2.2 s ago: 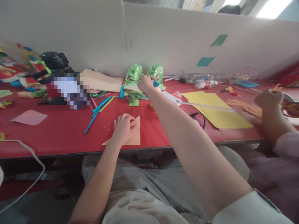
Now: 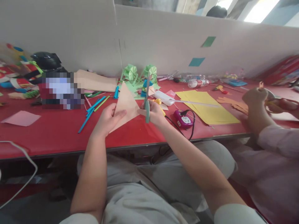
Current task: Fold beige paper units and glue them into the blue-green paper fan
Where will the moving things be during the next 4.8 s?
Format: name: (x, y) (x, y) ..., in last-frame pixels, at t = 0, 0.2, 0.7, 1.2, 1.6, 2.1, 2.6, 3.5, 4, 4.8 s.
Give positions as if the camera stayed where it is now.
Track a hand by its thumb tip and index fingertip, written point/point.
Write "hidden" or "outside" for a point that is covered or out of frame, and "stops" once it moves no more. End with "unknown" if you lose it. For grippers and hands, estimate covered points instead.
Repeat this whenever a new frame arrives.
beige folded paper: (125, 107) (123, 105) (112, 100) (114, 99) (115, 100) (115, 100) (116, 100) (115, 100) stops
green-handled scissors: (147, 103) (145, 106) (144, 116) stops
left hand: (128, 111)/(126, 110) (119, 109)/(118, 112) (109, 105)/(108, 110) (114, 108)/(111, 109) stops
right hand: (135, 110)/(144, 106) (135, 112)/(144, 111) (141, 121)/(151, 127) stops

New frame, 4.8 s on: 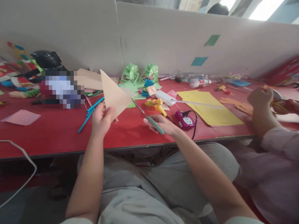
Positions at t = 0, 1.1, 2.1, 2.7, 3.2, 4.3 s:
beige folded paper: (114, 98) (119, 100) (118, 100) (118, 100) (118, 100) (122, 103)
left hand: (115, 107)/(113, 107) (118, 109)/(116, 109) (118, 108)/(116, 109) (118, 109)/(116, 109) (117, 109)/(115, 110) (120, 111)/(119, 112)

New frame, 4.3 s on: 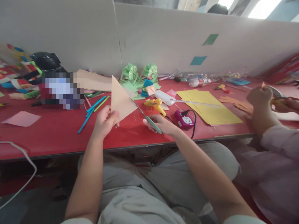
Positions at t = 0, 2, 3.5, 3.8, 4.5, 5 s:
beige folded paper: (121, 103) (123, 104) (128, 113) (128, 114) stops
left hand: (119, 111)/(118, 112) (122, 112)/(121, 109) (128, 120)/(127, 115) (125, 112)/(124, 112) (126, 102)/(124, 102) (125, 103)/(123, 103)

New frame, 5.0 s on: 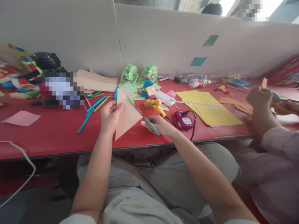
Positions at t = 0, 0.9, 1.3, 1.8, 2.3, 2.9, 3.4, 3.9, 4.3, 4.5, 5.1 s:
beige folded paper: (126, 115) (125, 116) (129, 119) (129, 119) (129, 119) (131, 122) (131, 122) (133, 126) (134, 126) (135, 127) (122, 126)
green-handled scissors: (143, 117) (144, 118) (144, 118) (144, 116) (144, 117) (145, 116) (145, 117) (145, 116) (145, 116) (145, 116) (144, 107)
left hand: (125, 103)/(123, 103) (125, 104)/(123, 104) (130, 107)/(128, 106) (130, 107)/(128, 107) (131, 107)/(128, 106) (134, 109)/(131, 109) (134, 110)/(132, 110) (137, 112)/(134, 112) (138, 115)/(135, 113) (139, 115)/(136, 113) (125, 113)/(123, 111)
right hand: (140, 124)/(149, 126) (140, 124)/(151, 126) (140, 123)/(151, 126) (141, 123)/(150, 126) (140, 124)/(150, 126) (141, 123)/(151, 126) (141, 122)/(150, 126) (140, 122)/(151, 125) (141, 122)/(151, 126) (141, 122)/(150, 126) (138, 111)/(148, 116)

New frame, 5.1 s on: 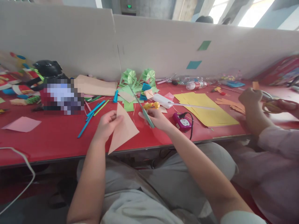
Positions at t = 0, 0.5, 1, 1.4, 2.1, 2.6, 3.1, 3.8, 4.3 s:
beige folded paper: (123, 129) (109, 124) (113, 123) (119, 122) (135, 119) (133, 122) (135, 132) (134, 126) (133, 129)
green-handled scissors: (143, 110) (122, 94) (121, 100) (120, 107) stops
left hand: (125, 116)/(123, 115) (106, 110)/(106, 111) (109, 111)/(109, 109) (114, 111)/(114, 109) (131, 119)/(130, 113) (125, 123)/(126, 118) (134, 127)/(131, 121) (133, 120)/(131, 113) (134, 120)/(131, 113)
right hand: (137, 114)/(147, 119) (122, 94)/(129, 99) unknown

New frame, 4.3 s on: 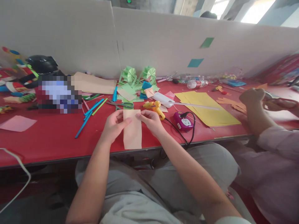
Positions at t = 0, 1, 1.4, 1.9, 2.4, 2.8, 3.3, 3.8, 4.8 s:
beige folded paper: (132, 129) (131, 130) (131, 131) (132, 132) (134, 132) (136, 124) (136, 120) (139, 120) (138, 127)
left hand: (133, 120)/(130, 112) (134, 121)/(128, 114) (134, 121)/(128, 114) (126, 114)/(125, 117) (126, 113)/(126, 117) (132, 119)/(130, 118) (133, 121)/(130, 120) (134, 122)/(132, 122) (128, 114)/(130, 117)
right hand: (136, 114)/(138, 118) (137, 114)/(137, 118) (137, 114)/(137, 118) (137, 113)/(138, 119) (139, 113)/(139, 119) (146, 108)/(145, 113) (149, 106)/(147, 111) (151, 105)/(149, 109) (145, 109)/(144, 113)

